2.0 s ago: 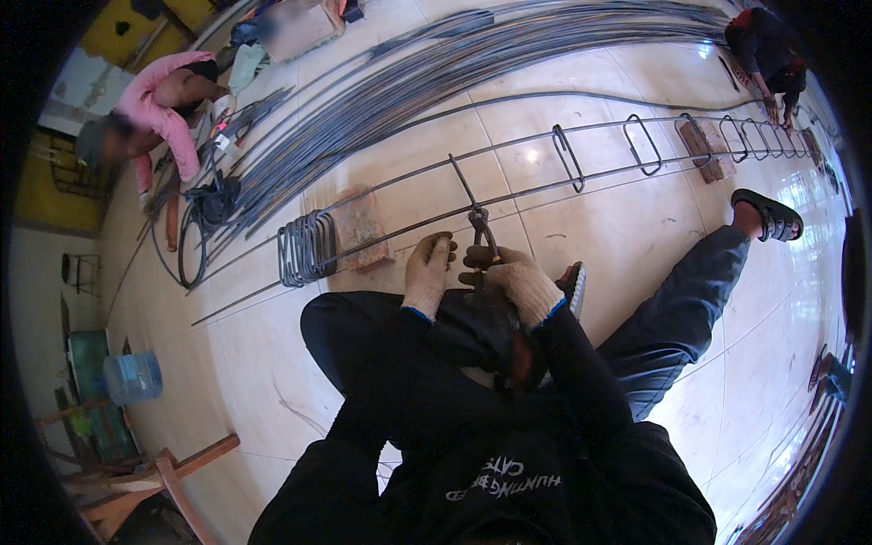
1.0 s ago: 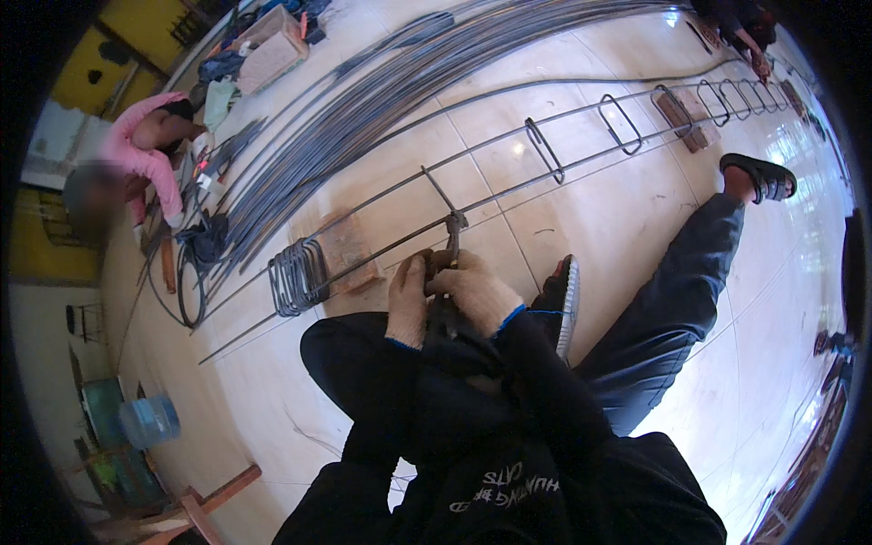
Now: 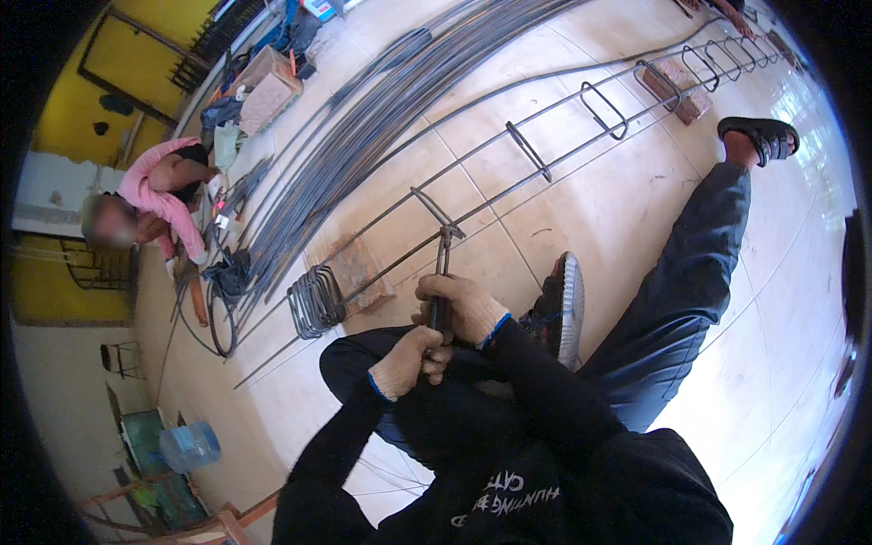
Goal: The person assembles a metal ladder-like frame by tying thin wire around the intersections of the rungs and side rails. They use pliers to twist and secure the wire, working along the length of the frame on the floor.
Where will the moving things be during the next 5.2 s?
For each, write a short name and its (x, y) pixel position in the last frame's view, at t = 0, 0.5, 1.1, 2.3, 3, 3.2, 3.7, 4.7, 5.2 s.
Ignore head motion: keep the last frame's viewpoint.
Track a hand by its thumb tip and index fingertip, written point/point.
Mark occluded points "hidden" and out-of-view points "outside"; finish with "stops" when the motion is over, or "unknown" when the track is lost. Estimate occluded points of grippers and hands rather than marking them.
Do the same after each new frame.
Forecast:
black-handled pliers: (440, 279) (435, 278) (431, 282) (450, 283) (417, 285) (423, 282) (442, 288) (437, 287) (433, 284)
left hand: (441, 331)/(445, 346) (440, 334)/(429, 325) (429, 329)/(436, 334) (457, 312)/(459, 324) (433, 318)/(433, 322) (426, 306)/(440, 314) (449, 330)/(453, 343) (438, 336)/(444, 338) (435, 343)/(451, 332)
right hand: (426, 282)/(422, 285) (423, 251)/(424, 267) (429, 248)/(422, 261) (436, 250)/(436, 257) (413, 253)/(413, 263) (418, 250)/(416, 267) (432, 252)/(428, 263) stops

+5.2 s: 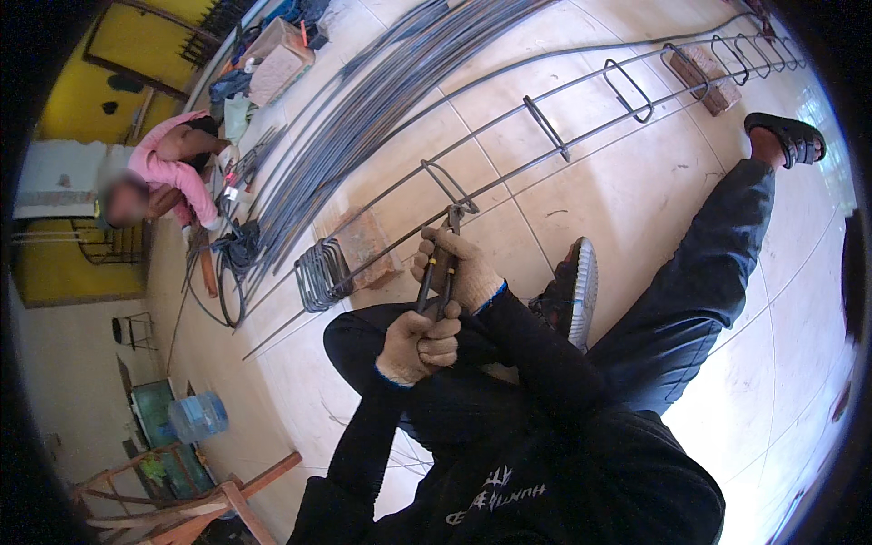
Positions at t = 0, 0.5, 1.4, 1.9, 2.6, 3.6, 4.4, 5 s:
black-handled pliers: (441, 262) (446, 267) (455, 267) (446, 264) (500, 255) (472, 268) stops
left hand: (440, 323)/(457, 312) (457, 319)/(450, 306) (453, 313)/(465, 312) (435, 315)/(458, 312) (464, 310)/(440, 288) (442, 171)/(436, 151) (431, 187)/(416, 178) (405, 166)/(412, 143)
right hand: (437, 229)/(429, 239) (432, 237)/(434, 248) (441, 235)/(439, 251) (440, 229)/(436, 241) (513, 257)/(510, 243) (464, 220)/(473, 219) (466, 213)/(464, 200) (471, 217)/(469, 204)

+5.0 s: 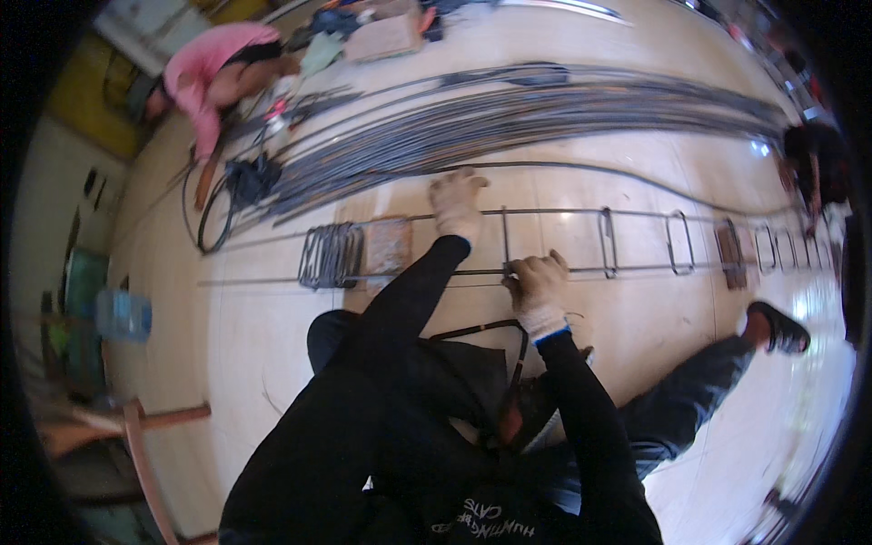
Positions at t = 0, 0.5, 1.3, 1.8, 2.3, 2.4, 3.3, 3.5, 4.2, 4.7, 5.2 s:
ladder-like rebar frame: (559, 241) (559, 242) (559, 242) (559, 242) (559, 242) (554, 230) (572, 232) (571, 232) (567, 234) (575, 232) (580, 226)
reddish brick: (388, 253) (388, 253) (388, 253) (388, 253) (388, 253) (388, 253) (398, 257) (415, 255) (420, 255) (397, 258) (362, 232)
left hand: (463, 201)/(481, 185) (410, 227)/(395, 210) (371, 258)/(358, 259) (369, 273)/(357, 270) (449, 304)/(455, 309) (453, 300)/(459, 305) (455, 278)/(463, 279) (475, 285)/(481, 285) (484, 284)/(486, 283) (441, 264)/(443, 259) (435, 242)/(447, 237)
right hand: (504, 281)/(509, 269) (522, 274)/(531, 252) (466, 315)/(468, 302) (439, 306)/(444, 294) (447, 288)/(444, 248) (432, 278)/(432, 246) (449, 276)/(449, 204) (453, 278)/(447, 200) (452, 277)/(438, 206) (464, 289)/(440, 197) unknown

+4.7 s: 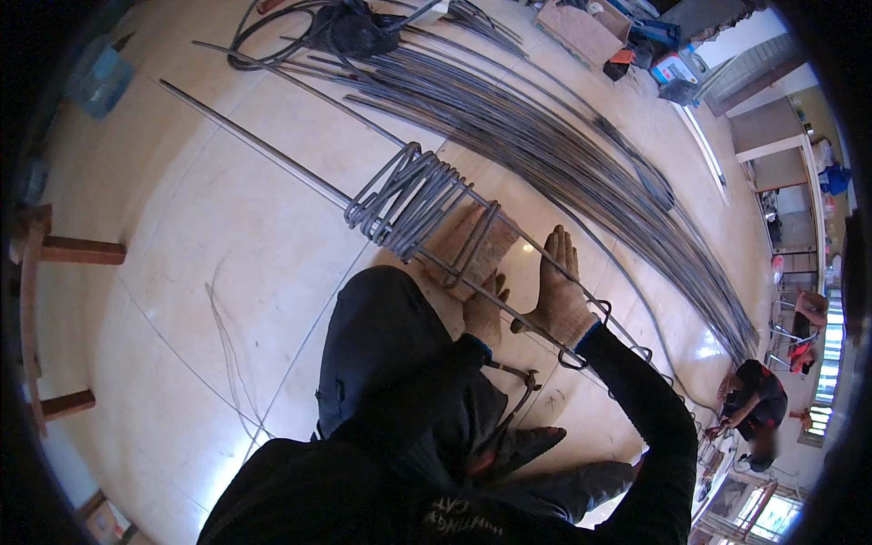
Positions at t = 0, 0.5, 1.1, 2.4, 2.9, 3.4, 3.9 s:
ladder-like rebar frame: (613, 345) (622, 346) (633, 347) (603, 337) (602, 343) stops
reddish brick: (469, 249) (461, 202) (467, 201) (306, 158) (289, 149) (296, 148) (350, 175)
rectangular steel stirrup: (471, 245) (484, 241) (500, 236) (468, 247) (468, 247) (471, 254) (471, 254)
left hand: (487, 275)/(485, 267) (503, 258)/(513, 259) (401, 243)/(386, 192) (308, 178)/(260, 169) (284, 164)/(248, 157) (299, 171)/(268, 153) (431, 277)/(490, 199)

